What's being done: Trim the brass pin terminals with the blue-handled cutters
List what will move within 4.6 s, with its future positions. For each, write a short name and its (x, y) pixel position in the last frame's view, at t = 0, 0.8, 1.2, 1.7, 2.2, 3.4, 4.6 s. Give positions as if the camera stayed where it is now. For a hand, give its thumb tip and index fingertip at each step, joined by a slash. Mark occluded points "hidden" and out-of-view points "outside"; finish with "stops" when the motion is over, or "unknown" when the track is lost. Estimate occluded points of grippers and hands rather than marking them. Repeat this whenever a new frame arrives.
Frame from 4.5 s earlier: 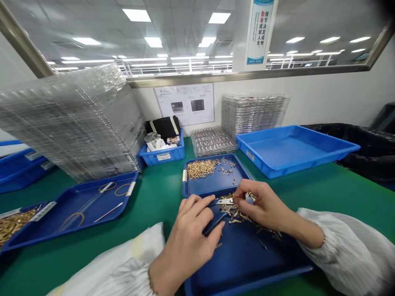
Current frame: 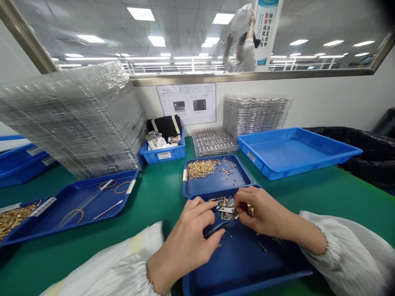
blue-handled cutters: (218, 216) (204, 202) (198, 191) (195, 190) (199, 195) (214, 212) (218, 215)
dark blue tray of brass pins: (241, 249) (239, 244) (255, 228) (237, 234) (234, 239) stops
left hand: (220, 229)/(211, 234) (208, 208)/(200, 216) (202, 198)/(191, 209) (198, 196)/(188, 205) (202, 201)/(193, 210) (215, 222)/(209, 229) (218, 226)/(212, 232)
right hand: (243, 211)/(241, 215) (257, 189)/(257, 188) (264, 189)/(266, 191) (254, 183)/(247, 177) (249, 183)/(244, 185) (236, 201)/(231, 206) (242, 207)/(239, 211)

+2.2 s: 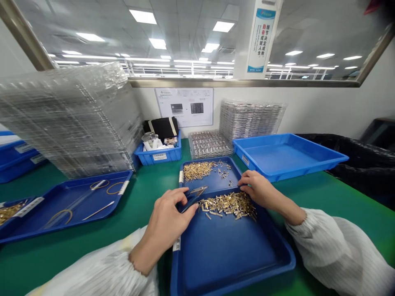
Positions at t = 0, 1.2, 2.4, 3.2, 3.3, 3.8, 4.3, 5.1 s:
blue-handled cutters: (193, 197) (206, 215) (210, 217) (205, 212) (204, 211) (205, 212) (208, 218) (209, 217)
left hand: (196, 203)/(186, 212) (208, 224)/(201, 231) (210, 228)/(204, 234) (206, 220)/(199, 229) (205, 219)/(198, 228) (205, 220)/(198, 229) (210, 227)/(205, 233) (210, 228)/(202, 235)
right hand: (242, 186)/(238, 188) (229, 203)/(224, 209) (234, 210)/(232, 213) (237, 197)/(232, 184) (241, 220)/(230, 196) (235, 199)/(232, 205) (233, 208)/(225, 215) (230, 206)/(227, 212)

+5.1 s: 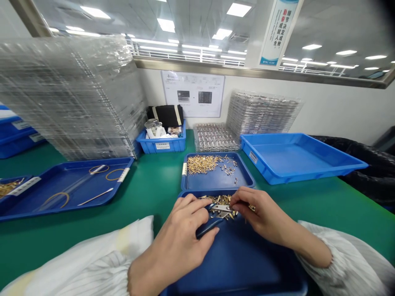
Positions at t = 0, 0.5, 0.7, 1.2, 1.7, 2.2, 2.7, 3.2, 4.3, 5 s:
blue-handled cutters: (213, 215) (216, 214) (215, 214) (217, 222) (215, 219) (215, 219) (205, 205) (211, 215) stops
left hand: (213, 227)/(205, 234) (215, 226)/(209, 232) (216, 228)/(207, 231) (218, 234)/(213, 236) (215, 230)/(211, 235) (216, 231)/(209, 235) (205, 213)/(198, 221) (214, 228)/(207, 232) (214, 229)/(203, 233) (215, 229)/(204, 234)
right hand: (236, 205)/(233, 212) (243, 205)/(246, 211) (242, 205)/(244, 210) (236, 214)/(242, 220) (241, 215)/(237, 219) (235, 207)/(237, 213) (233, 203)/(228, 209) (233, 204)/(228, 209) (234, 203)/(234, 209) (233, 207)/(232, 212)

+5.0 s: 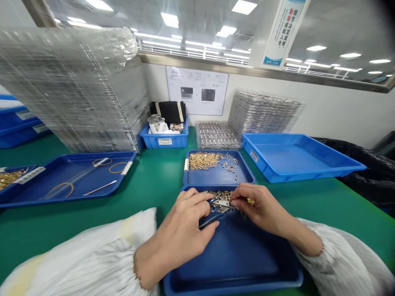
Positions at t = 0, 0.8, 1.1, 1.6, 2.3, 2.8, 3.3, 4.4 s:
left hand: (216, 221)/(205, 226) (217, 217)/(209, 224) (216, 217)/(207, 224) (217, 222)/(215, 222) (212, 218)/(206, 223) (215, 220)/(209, 225) (218, 216)/(210, 223) (212, 212)/(205, 218)
right hand: (234, 202)/(232, 206) (237, 199)/(237, 203) (237, 199)/(237, 202) (238, 207)/(238, 210) (236, 197)/(233, 202) (235, 200)/(230, 204) (238, 194)/(239, 200) (242, 206)/(237, 190)

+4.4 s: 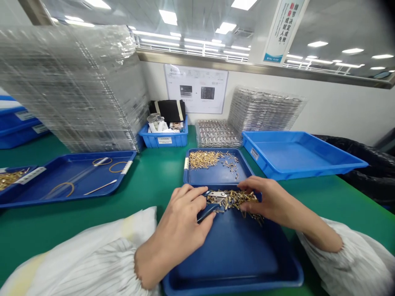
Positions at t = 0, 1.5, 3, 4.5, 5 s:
blue-handled cutters: (210, 202) (213, 211) (215, 213) (214, 209) (212, 206)
left hand: (212, 210)/(204, 217) (214, 222)/(208, 225) (218, 223)/(208, 228) (216, 220)/(206, 225) (213, 218)/(203, 223)
right hand: (242, 204)/(236, 188) (240, 200)/(233, 206) (243, 207)/(238, 210) (242, 187)/(238, 189) (240, 196)/(238, 201)

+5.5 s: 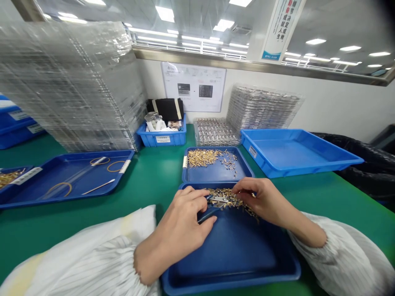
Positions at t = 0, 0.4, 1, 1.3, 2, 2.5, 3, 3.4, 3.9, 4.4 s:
left hand: (212, 216)/(204, 221) (214, 218)/(204, 222) (215, 218)/(207, 222) (215, 217)/(208, 222) (216, 219)/(209, 225) (214, 213)/(206, 220) (212, 215)/(206, 220) (214, 218)/(210, 221) (216, 213)/(209, 221) (216, 223)/(214, 224)
right hand: (239, 194)/(232, 197) (235, 195)/(229, 198) (233, 197)/(227, 203) (235, 198)/(230, 202) (239, 204)/(236, 206) (242, 184)/(238, 180) (235, 196)/(231, 201) (234, 198)/(228, 202) (238, 193)/(238, 197) (240, 206)/(238, 209)

